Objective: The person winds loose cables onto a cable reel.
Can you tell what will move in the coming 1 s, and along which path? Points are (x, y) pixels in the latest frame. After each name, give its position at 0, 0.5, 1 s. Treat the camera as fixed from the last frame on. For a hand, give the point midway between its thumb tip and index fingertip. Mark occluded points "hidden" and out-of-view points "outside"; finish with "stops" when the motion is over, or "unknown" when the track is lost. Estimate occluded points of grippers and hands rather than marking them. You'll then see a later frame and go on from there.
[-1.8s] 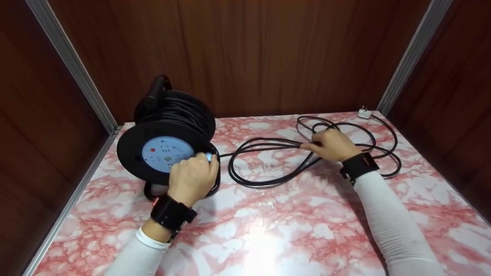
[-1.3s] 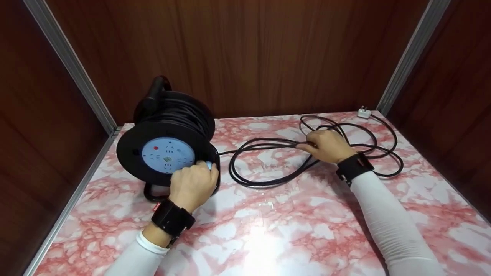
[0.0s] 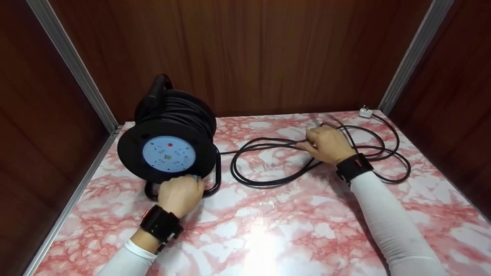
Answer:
right hand: (309, 142) (314, 138) (314, 125)

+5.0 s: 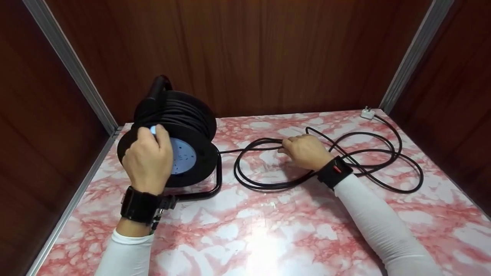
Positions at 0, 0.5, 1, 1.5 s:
left hand: (160, 132) (163, 134) (186, 133) (194, 136)
right hand: (288, 148) (291, 144) (291, 146) (289, 129)

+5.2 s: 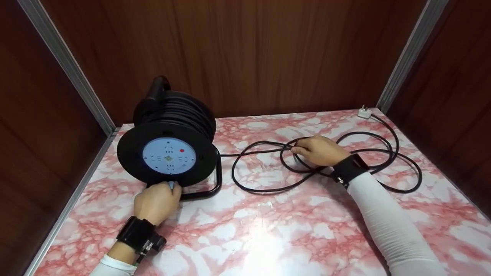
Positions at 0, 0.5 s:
right hand: (300, 149) (310, 137)

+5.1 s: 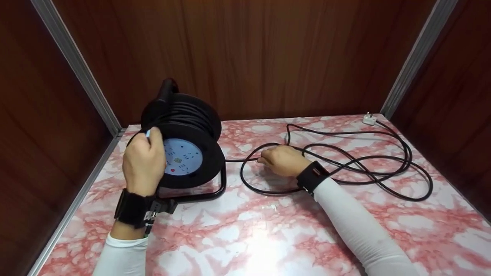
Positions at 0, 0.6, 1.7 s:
left hand: (159, 136) (184, 135) (201, 143)
right hand: (267, 160) (266, 162) (292, 141)

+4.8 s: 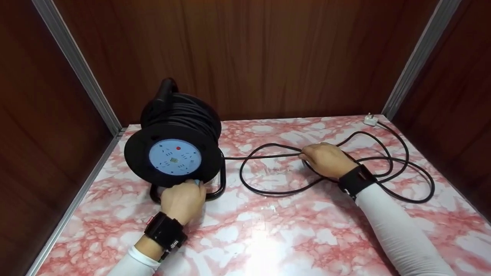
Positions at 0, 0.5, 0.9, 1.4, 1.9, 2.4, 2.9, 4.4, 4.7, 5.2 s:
left hand: (202, 186) (195, 188) (193, 189) (189, 189) (178, 190) (173, 188) (156, 182) (154, 136) (166, 134) (174, 135)
right hand: (307, 156) (308, 154) (311, 152) (309, 152) (313, 150) (317, 145) (315, 147) (295, 150) (286, 153) (302, 146)

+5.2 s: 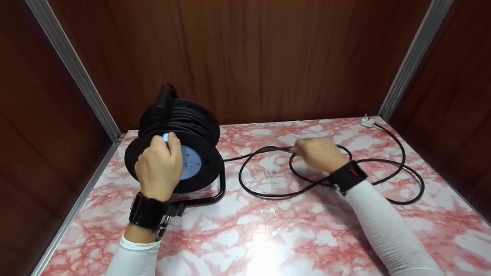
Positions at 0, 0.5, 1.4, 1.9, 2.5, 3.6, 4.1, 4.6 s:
black power cable with white plug: (329, 165) (328, 166) (329, 168) (329, 168) (340, 163) (344, 161) stops
left hand: (174, 141) (184, 143) (216, 160) (219, 166) (216, 180) (193, 193) (181, 194) (169, 192)
right hand: (300, 149) (307, 147) (284, 165) (297, 155) (314, 143) (315, 143) (317, 148) (309, 151)

